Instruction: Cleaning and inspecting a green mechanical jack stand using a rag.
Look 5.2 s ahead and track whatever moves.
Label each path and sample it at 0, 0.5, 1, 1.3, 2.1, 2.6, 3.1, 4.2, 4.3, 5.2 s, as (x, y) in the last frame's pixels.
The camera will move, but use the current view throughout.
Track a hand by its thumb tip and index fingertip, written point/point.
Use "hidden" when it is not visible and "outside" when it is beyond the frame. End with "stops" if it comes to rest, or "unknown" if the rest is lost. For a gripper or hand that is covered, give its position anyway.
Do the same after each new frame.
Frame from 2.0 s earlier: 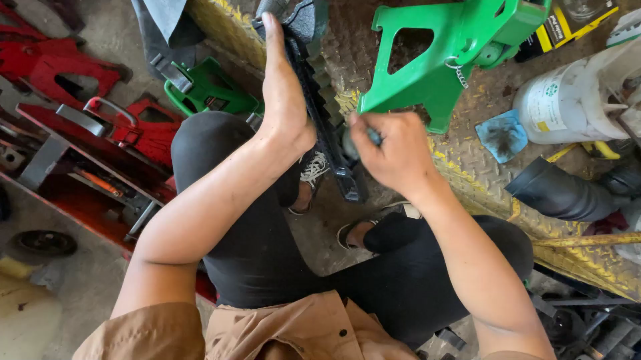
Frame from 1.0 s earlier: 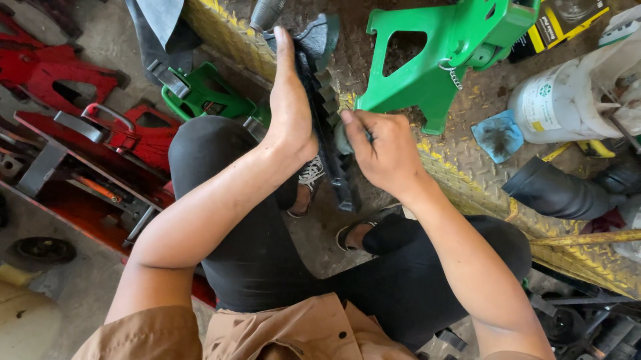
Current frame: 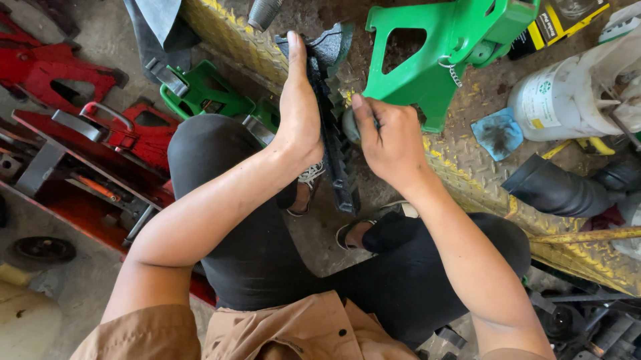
black toothed jack stand ratchet bar: (327, 110) (332, 114) (340, 124) (342, 124) (339, 123) (331, 117) (329, 114) (328, 112) (327, 112) (288, 99)
wadded gray-blue rag: (351, 123) (352, 123) (357, 116) (358, 116) (356, 116) (346, 128) (339, 142) (341, 134) (345, 132) (358, 160)
left hand: (291, 40)/(328, 41) (300, 44)/(329, 48) (314, 54)/(354, 80) (319, 56)/(356, 75) (315, 52)/(355, 69) (302, 47)/(347, 55) (300, 46)/(338, 49) (294, 45)/(321, 42) (294, 45)/(335, 46) (175, 24)/(276, 82)
right hand: (356, 99)/(358, 117) (357, 101)/(361, 117) (364, 91)/(370, 112) (369, 90)/(373, 116) (366, 95)/(367, 112) (349, 108)/(353, 119) (339, 124)/(348, 132) (348, 112)/(352, 130) (353, 108)/(362, 139) (356, 143)/(365, 148)

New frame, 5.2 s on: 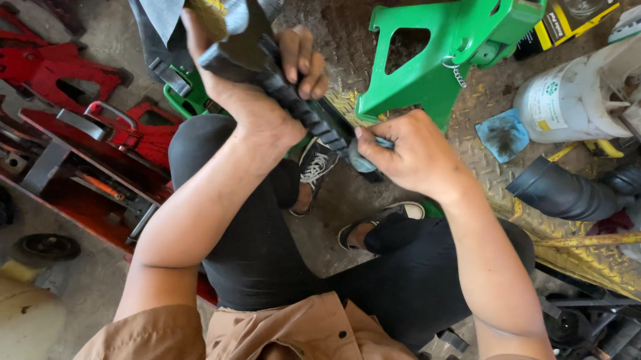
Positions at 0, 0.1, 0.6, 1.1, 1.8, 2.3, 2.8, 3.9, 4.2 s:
black toothed jack stand ratchet bar: (290, 95) (282, 91) (267, 86) (304, 102) (330, 106) (331, 97) (341, 103) (341, 100) (358, 128)
wadded gray-blue rag: (361, 157) (374, 158) (379, 147) (361, 140) (365, 140) (367, 140) (360, 148) (361, 137) (378, 116)
left hand: (176, 17)/(278, 77) (154, 17)/(268, 78) (135, 25)/(247, 66) (183, 34)/(294, 88) (381, 155)/(353, 108) (358, 93)/(353, 93) (371, 115)/(354, 96) (355, 100)/(361, 94) (366, 110)/(377, 95)
right hand: (359, 140)/(367, 145) (371, 148)/(380, 148) (374, 131)/(380, 130) (355, 120)/(371, 132) (358, 140)/(363, 140) (361, 119)/(370, 132) (364, 118)/(367, 129) (370, 109)/(369, 121) (390, 96)/(384, 112)

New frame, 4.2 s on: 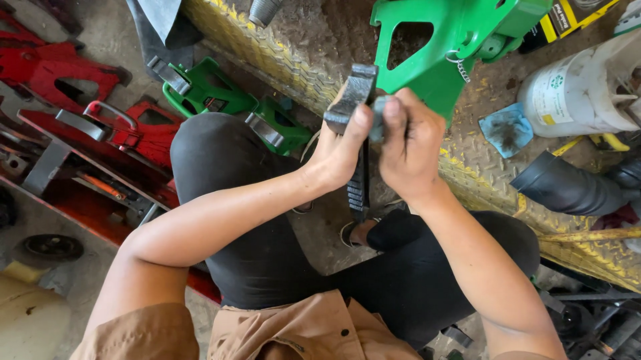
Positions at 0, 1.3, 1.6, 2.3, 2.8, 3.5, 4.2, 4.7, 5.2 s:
black toothed jack stand ratchet bar: (359, 130) (349, 135) (352, 133) (340, 122) (336, 117) (331, 115) (334, 119) (336, 119) (342, 120)
wadded gray-blue rag: (378, 118) (365, 112) (362, 123) (354, 131) (353, 136) (359, 145) (370, 133) (373, 145) (373, 144)
left hand: (365, 111)/(377, 96) (338, 94)/(360, 121) (345, 101)/(363, 96) (318, 77)/(355, 95) (304, 82)/(352, 91) (276, 72)/(341, 81) (272, 89)/(350, 94) (284, 102)/(357, 95) (304, 91)/(358, 99)
right hand: (390, 98)/(384, 113) (374, 94)/(384, 106) (368, 106)/(376, 110) (358, 118)/(368, 123) (357, 121)/(363, 120) (363, 139)/(372, 133) (364, 135)/(376, 139) (365, 137)/(370, 137) (362, 138)/(379, 144)

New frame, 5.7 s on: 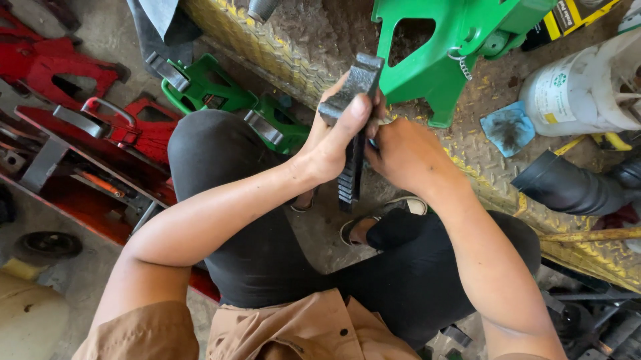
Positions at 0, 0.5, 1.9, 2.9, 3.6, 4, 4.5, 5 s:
black toothed jack stand ratchet bar: (355, 125) (305, 99) (344, 137) (332, 143) (339, 154) (343, 149) (345, 150) (350, 151)
wadded gray-blue rag: (375, 138) (373, 154) (365, 162) (382, 144) (397, 156) (411, 128) (419, 117) (402, 132)
left hand: (360, 103)/(375, 103) (181, 18)/(313, 49) (273, 68)/(355, 110) (362, 265)/(377, 164) (382, 218)/(399, 125) (354, 180)/(370, 91) (359, 184)/(376, 99) (337, 168)/(365, 77)
right hand: (366, 150)/(383, 150) (365, 151)/(375, 162) (384, 138)/(385, 146) (393, 112)/(381, 138) (392, 132)/(384, 148) (444, 95)/(399, 130) (447, 103)/(417, 123) (424, 114)/(389, 133)

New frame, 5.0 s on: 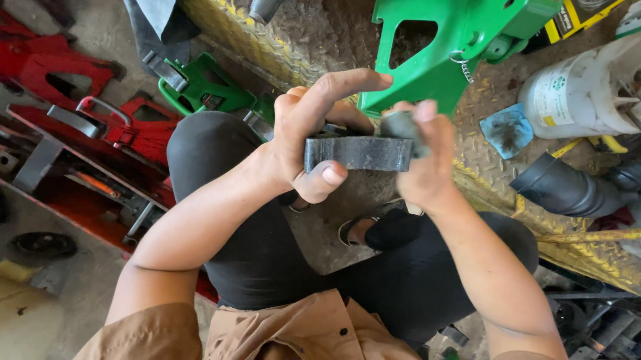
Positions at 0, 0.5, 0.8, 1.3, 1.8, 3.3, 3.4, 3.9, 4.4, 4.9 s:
black toothed jack stand ratchet bar: (351, 150) (354, 146) (349, 145) (336, 132) (312, 121) (352, 141) (355, 142) (331, 127) (329, 127) (345, 131)
wadded gray-blue rag: (403, 128) (389, 122) (386, 124) (348, 156) hidden hidden hidden hidden (328, 153) (350, 151)
left hand: (338, 168)/(365, 72) (376, 146)/(372, 120) (356, 145)/(360, 120) (338, 126)/(331, 110) (309, 97)/(298, 84) (353, 133)/(345, 121) (358, 138)/(350, 126) (334, 117)/(325, 105) (330, 119)/(321, 104) (343, 122)/(337, 112)
right hand: (425, 109)/(389, 129) (416, 119)/(391, 121) (408, 124)/(384, 119) (359, 141)/(348, 135) (316, 152)/(332, 166) (335, 148)/(338, 143) (329, 142)/(330, 131) (328, 152)/(327, 141) (338, 139)/(329, 135) (358, 127)/(343, 116)

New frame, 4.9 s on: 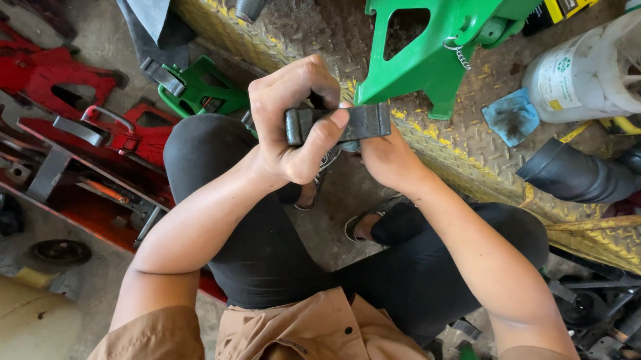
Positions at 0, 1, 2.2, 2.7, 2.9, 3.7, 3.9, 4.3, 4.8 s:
black toothed jack stand ratchet bar: (335, 125) (346, 131) (280, 104) (337, 134) (315, 125) (301, 133) (291, 91) (283, 87) (310, 83)
wadded gray-blue rag: (350, 146) hidden (344, 149) (336, 174) (351, 187) (446, 269) (449, 194) (432, 163) (501, 128)
left hand: (334, 116)/(327, 106) (351, 123)/(345, 116) (162, 9)/(225, 9) outside/(281, 43) outside/(258, 15) outside/(274, 5) (195, 2)/(248, 3) (178, 4)/(233, 11) (364, 70)/(346, 77)
right hand: (356, 122)/(341, 112) (351, 135)/(344, 129) (338, 145)/(339, 173) (373, 163)/(338, 189) (403, 184)/(378, 168) (500, 264)/(435, 208) (482, 191)/(458, 178) (444, 150)/(441, 153) (547, 114)/(488, 149)

